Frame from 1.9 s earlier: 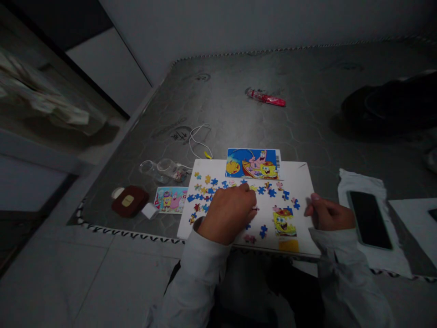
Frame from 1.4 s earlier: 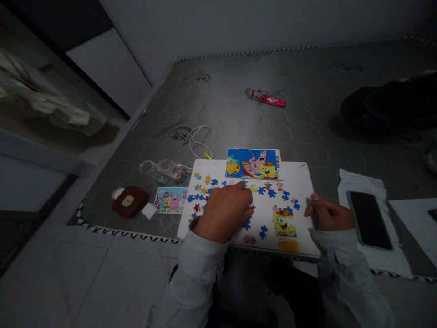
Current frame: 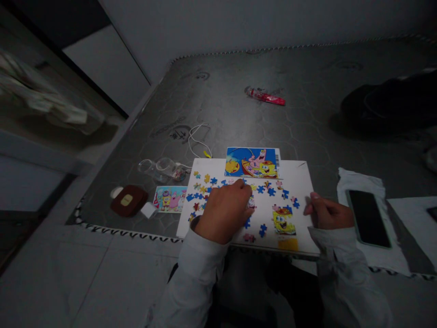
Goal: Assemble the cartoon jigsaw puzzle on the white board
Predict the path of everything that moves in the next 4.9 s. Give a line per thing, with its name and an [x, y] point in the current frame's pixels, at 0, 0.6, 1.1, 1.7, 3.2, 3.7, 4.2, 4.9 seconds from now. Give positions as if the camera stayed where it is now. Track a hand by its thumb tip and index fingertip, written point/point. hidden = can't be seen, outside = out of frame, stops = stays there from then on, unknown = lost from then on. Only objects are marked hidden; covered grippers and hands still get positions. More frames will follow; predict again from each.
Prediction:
left hand: [253, 209]/[249, 197] [264, 214]/[261, 200] [263, 213]/[258, 200] [263, 212]/[259, 200] [244, 312]/[246, 293] [196, 290]/[199, 285] [196, 291]/[199, 283] [187, 293]/[190, 283]

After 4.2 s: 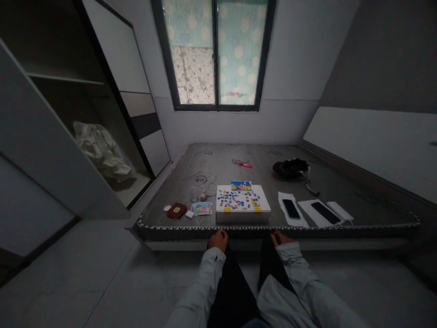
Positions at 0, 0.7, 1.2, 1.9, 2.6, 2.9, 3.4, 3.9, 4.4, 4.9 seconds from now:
left hand: [225, 234]/[225, 236] [222, 233]/[221, 235] [217, 234]/[217, 236] [216, 232]/[217, 234] [220, 230]/[219, 232] [226, 230]/[224, 231] [232, 236]/[230, 236] [234, 234]/[231, 233] [232, 230]/[231, 230] [232, 222]/[232, 221]

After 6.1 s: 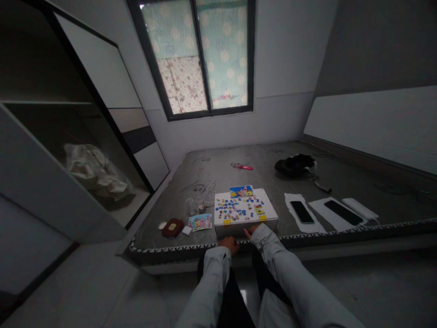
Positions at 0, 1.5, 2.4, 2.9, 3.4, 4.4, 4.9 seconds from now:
right hand: [246, 231]/[249, 234] [245, 247]/[245, 243] stops

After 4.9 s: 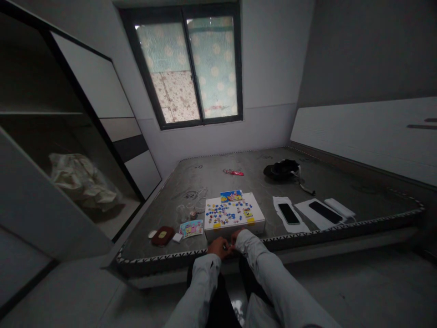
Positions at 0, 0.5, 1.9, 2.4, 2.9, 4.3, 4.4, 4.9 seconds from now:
left hand: [230, 253]/[228, 250] [231, 250]/[228, 249] [225, 247]/[229, 244] [225, 248]/[229, 244] [222, 246]/[226, 243] [213, 245]/[217, 240] [213, 245]/[217, 239] [216, 242]/[219, 239]

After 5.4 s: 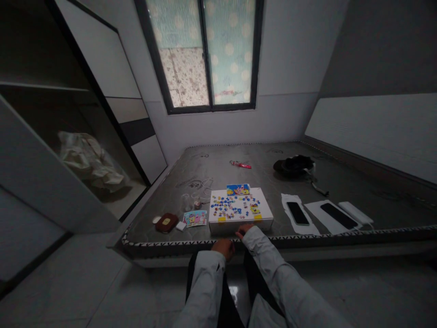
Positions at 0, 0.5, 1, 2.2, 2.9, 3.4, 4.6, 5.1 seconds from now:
right hand: [237, 233]/[239, 234] [237, 232]/[238, 232] [248, 214]/[249, 218] [247, 214]/[247, 209] [252, 218]/[253, 212] [254, 219]/[254, 214] [259, 219]/[257, 212] [252, 217]/[253, 212]

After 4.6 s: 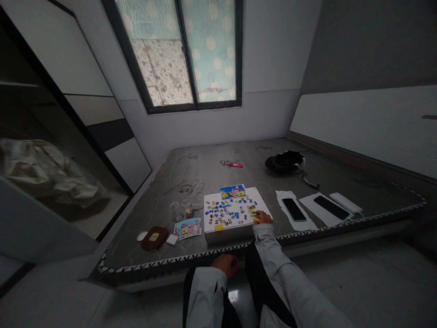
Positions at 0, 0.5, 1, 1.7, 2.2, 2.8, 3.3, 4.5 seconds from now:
left hand: [234, 271]/[238, 269] [233, 271]/[238, 269] [233, 271]/[238, 269] [232, 271]/[238, 269] [233, 271]/[237, 269] [231, 271]/[238, 270] [231, 272]/[238, 270] [230, 252]/[236, 249]
right hand: [258, 221]/[255, 214] [251, 219]/[251, 214] stops

